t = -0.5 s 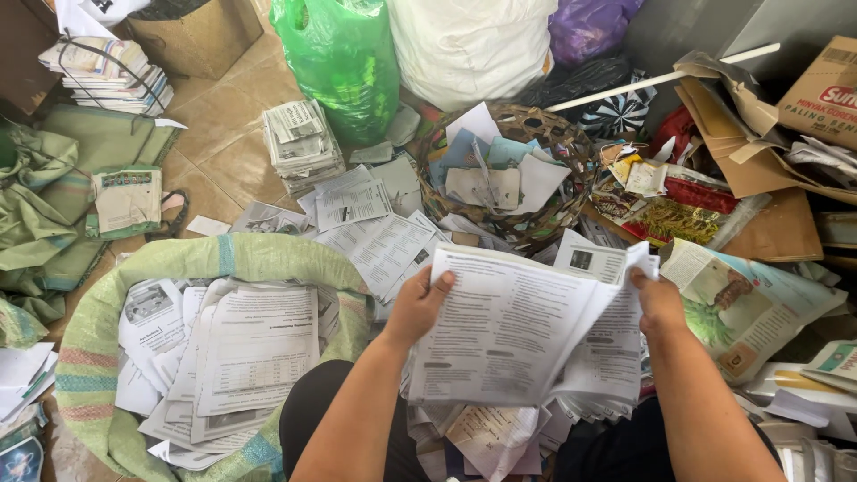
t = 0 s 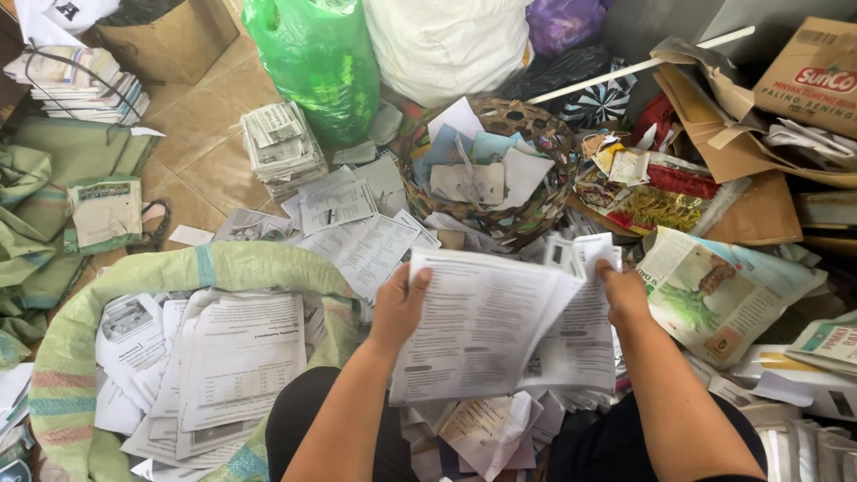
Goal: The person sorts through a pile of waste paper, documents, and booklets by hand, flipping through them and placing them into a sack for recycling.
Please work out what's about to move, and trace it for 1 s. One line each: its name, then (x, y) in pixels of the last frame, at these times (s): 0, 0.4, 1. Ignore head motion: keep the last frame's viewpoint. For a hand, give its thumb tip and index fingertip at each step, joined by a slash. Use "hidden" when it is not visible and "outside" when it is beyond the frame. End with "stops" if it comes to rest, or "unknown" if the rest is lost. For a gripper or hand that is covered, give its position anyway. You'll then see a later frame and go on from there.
white printed booklet: (506, 324) (505, 317) (508, 306)
left hand: (426, 272)/(428, 270) (389, 262)/(406, 261) (412, 270)/(407, 267)

